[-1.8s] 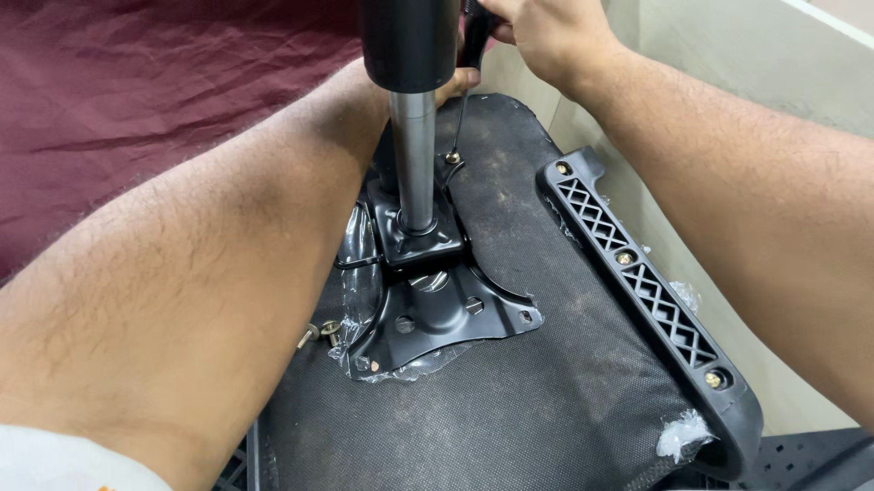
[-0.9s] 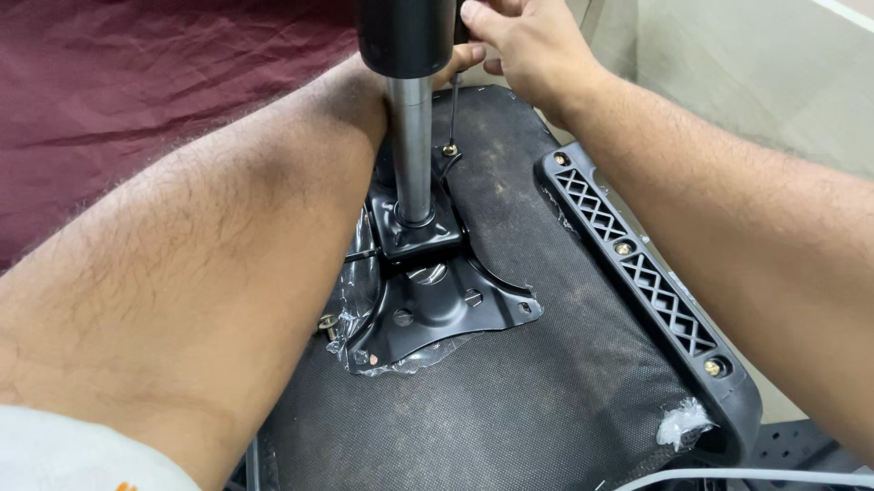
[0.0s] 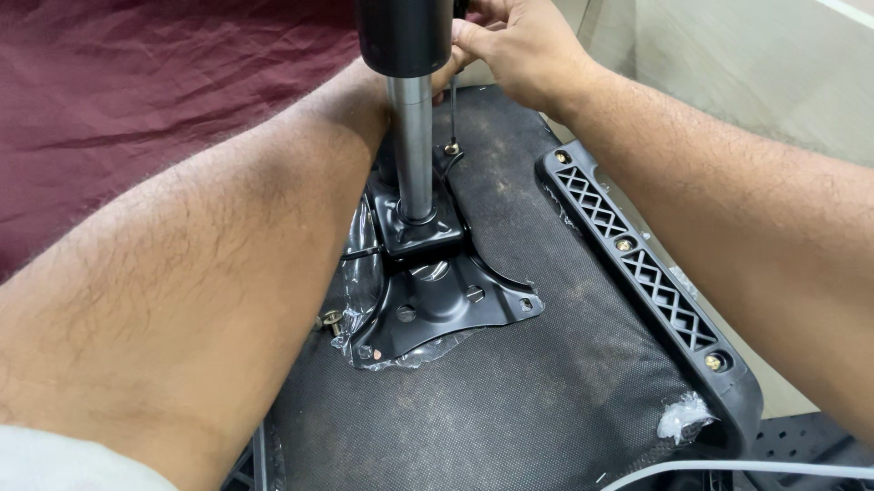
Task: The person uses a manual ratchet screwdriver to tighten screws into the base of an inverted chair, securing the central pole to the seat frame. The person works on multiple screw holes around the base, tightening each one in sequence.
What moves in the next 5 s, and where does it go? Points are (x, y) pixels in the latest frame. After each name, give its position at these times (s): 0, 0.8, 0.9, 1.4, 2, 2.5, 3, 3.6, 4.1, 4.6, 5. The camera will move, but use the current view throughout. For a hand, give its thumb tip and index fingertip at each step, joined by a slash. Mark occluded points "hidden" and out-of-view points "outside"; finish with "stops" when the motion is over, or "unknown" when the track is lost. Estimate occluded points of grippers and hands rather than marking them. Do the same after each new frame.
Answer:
left hand: (475, 50)/(459, 57) (484, 58)/(463, 52) (482, 58)/(463, 56) (481, 68)/(460, 67) (486, 66)/(461, 63) (485, 70)/(468, 57) (494, 71)/(469, 50) (483, 69)/(468, 62) (492, 64)/(479, 50) (491, 68)/(463, 44) (499, 66)/(483, 37)

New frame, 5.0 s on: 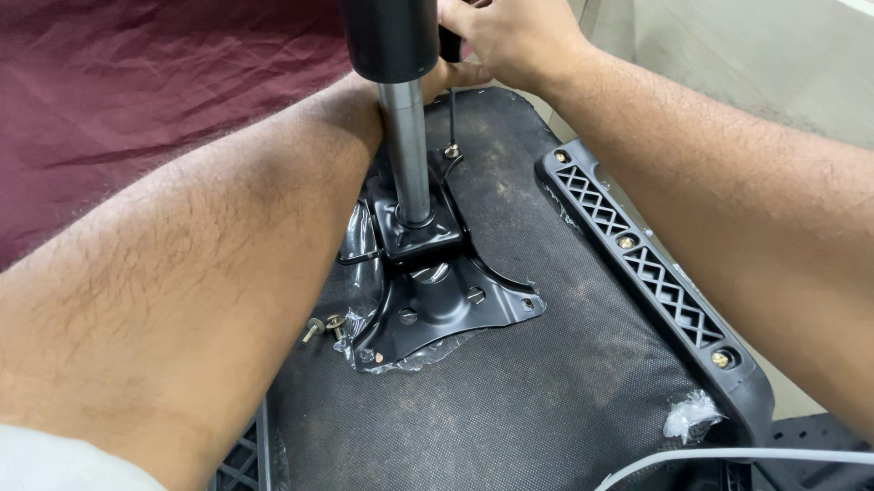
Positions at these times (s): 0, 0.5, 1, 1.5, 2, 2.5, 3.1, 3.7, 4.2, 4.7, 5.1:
black-handled screwdriver: (451, 50) (456, 52) (460, 53) (456, 45) (459, 44) (462, 48) (453, 47) outside outside outside outside
left hand: (494, 65)/(478, 37) (481, 71)/(459, 53) (475, 74)/(460, 50) (484, 62)/(469, 46) (488, 67)/(477, 32) (485, 78)/(465, 55) (473, 79)/(445, 71) (451, 54)/(445, 44) stops
right hand: (464, 26)/(441, 14) (454, 1)/(448, 17) (455, 5)/(447, 1) outside/(452, 7) (444, 2)/outside outside outside (458, 138)/(461, 130) (446, 149)/(453, 146) (451, 144)/(452, 139) (456, 149)/(454, 142)

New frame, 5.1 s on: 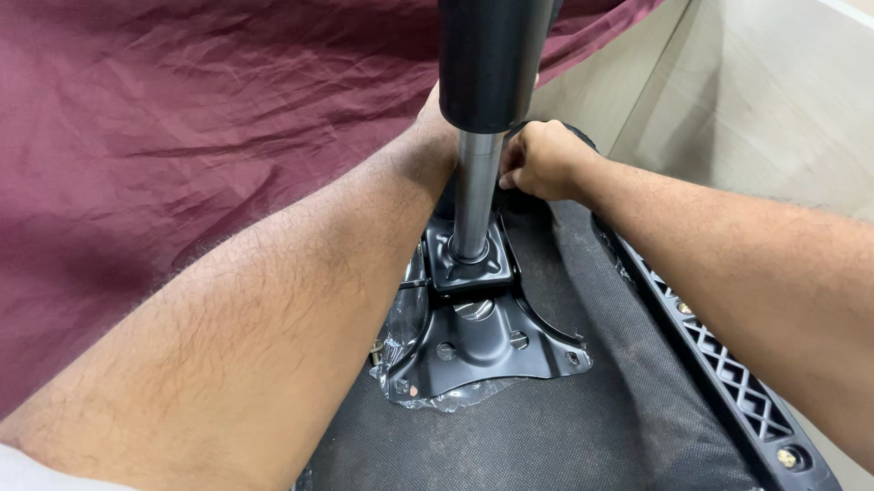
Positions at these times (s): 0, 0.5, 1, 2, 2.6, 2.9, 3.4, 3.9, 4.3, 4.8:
black-handled screwdriver: (556, 11) (556, 15) (551, 18) (543, 24) (545, 23) (541, 24) (540, 33) (545, 23) (539, 25) (538, 32)
brass screw: (504, 185) hidden hidden (497, 181) (502, 182) (498, 184) (497, 186) (517, 163) (521, 143) (526, 116)
small brass washer: hidden hidden hidden hidden hidden hidden hidden (503, 187) (503, 187) (521, 166)
right hand: (510, 186)/(509, 179) (508, 184)/(510, 181) (503, 190)/(516, 181) (500, 186)/(523, 173) (510, 181)/(509, 178) (500, 182)/(512, 177) (504, 186)/(511, 179) (526, 164)/(514, 162) (505, 172)/(506, 174) (515, 162)/(526, 167)

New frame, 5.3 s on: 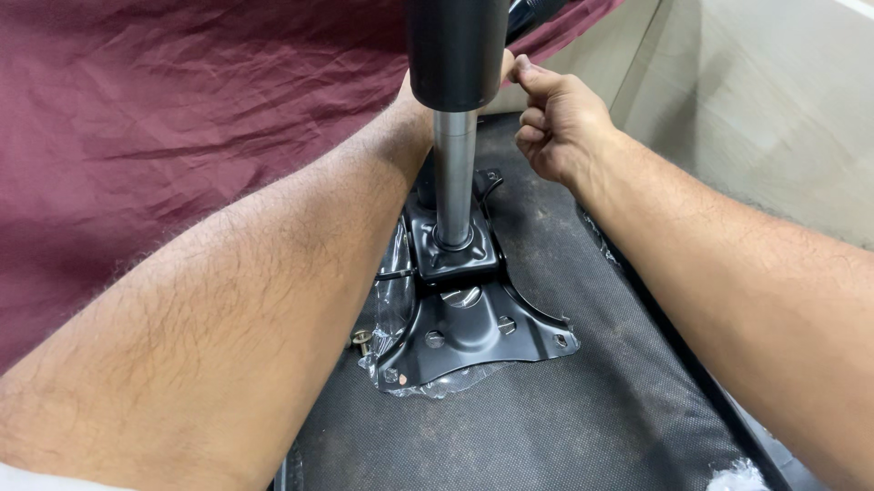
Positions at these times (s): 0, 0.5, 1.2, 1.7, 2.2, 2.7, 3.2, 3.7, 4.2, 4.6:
black-handled screwdriver: (519, 22) (520, 44) (518, 48) (522, 57) (525, 61) (524, 66) (522, 65) (521, 64) (518, 50) (456, 72)
brass screw: (515, 68) (513, 74) (511, 76) (518, 83) (518, 83) (525, 91) (518, 168) (515, 184) (377, 381) (367, 395)
left hand: (515, 76)/(496, 73) (516, 80)/(494, 76) (517, 83)/(494, 81) (516, 88)/(492, 88) (519, 93)/(498, 81) (521, 93)/(506, 60) (508, 92)/(499, 82) (512, 91)/(501, 83) (516, 85)/(503, 65) (466, 72)/(468, 63)
right hand: (520, 53)/(514, 65) (525, 151)/(517, 128) (532, 103)/(530, 85) (528, 90)/(534, 85) (523, 85)/(523, 82) (533, 97)/(529, 87) (523, 168)/(521, 161) (520, 185)/(518, 179) (396, 387)/(385, 374) (381, 403)/(370, 383)

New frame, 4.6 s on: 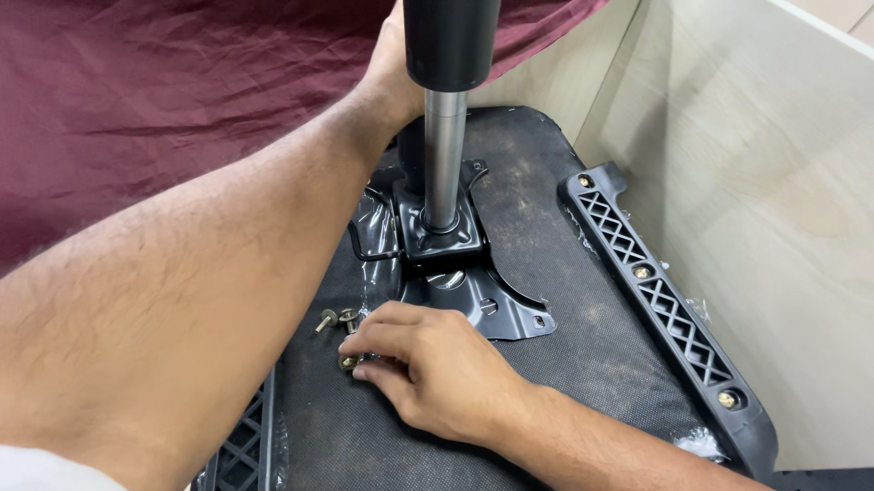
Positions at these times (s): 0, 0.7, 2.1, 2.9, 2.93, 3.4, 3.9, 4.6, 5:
black-handled screwdriver: (446, 48) (337, 82) (336, 91) (349, 93) (343, 90) (330, 80) (340, 81) (339, 87) (315, 84)
left hand: (457, 49)/(459, 40) (359, 81)/(350, 61) (323, 53)/(335, 56) (367, 58)/(357, 77) (364, 57)/(357, 78) (353, 54)/(353, 83) (335, 19)/(342, 25) (364, 16)/(349, 33) outside/(306, 13)
right hand: (362, 369)/(352, 349) (428, 216)/(453, 147) (427, 203)/(431, 163) (424, 203)/(431, 176) stops

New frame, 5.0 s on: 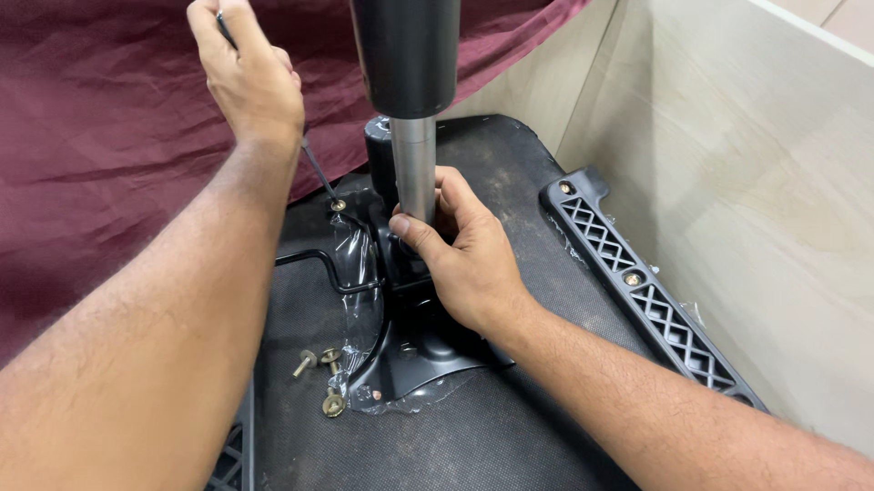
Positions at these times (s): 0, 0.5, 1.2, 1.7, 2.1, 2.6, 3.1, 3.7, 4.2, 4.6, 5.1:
black-handled screwdriver: (273, 98) (301, 95) (299, 105) (297, 105) (301, 112) (306, 102) (304, 103) (304, 103) (306, 102) (325, 96) (304, 103)
left hand: outside/(254, 21) outside/(299, 20) outside/(296, 9) (282, 16)/(281, 12) (285, 27)/(291, 31) (301, 33)/(281, 25) (314, 45)/(281, 36) (297, 52)/(285, 37) (319, 66)/(295, 55) (328, 86)/(307, 65) (316, 87)/(317, 75)

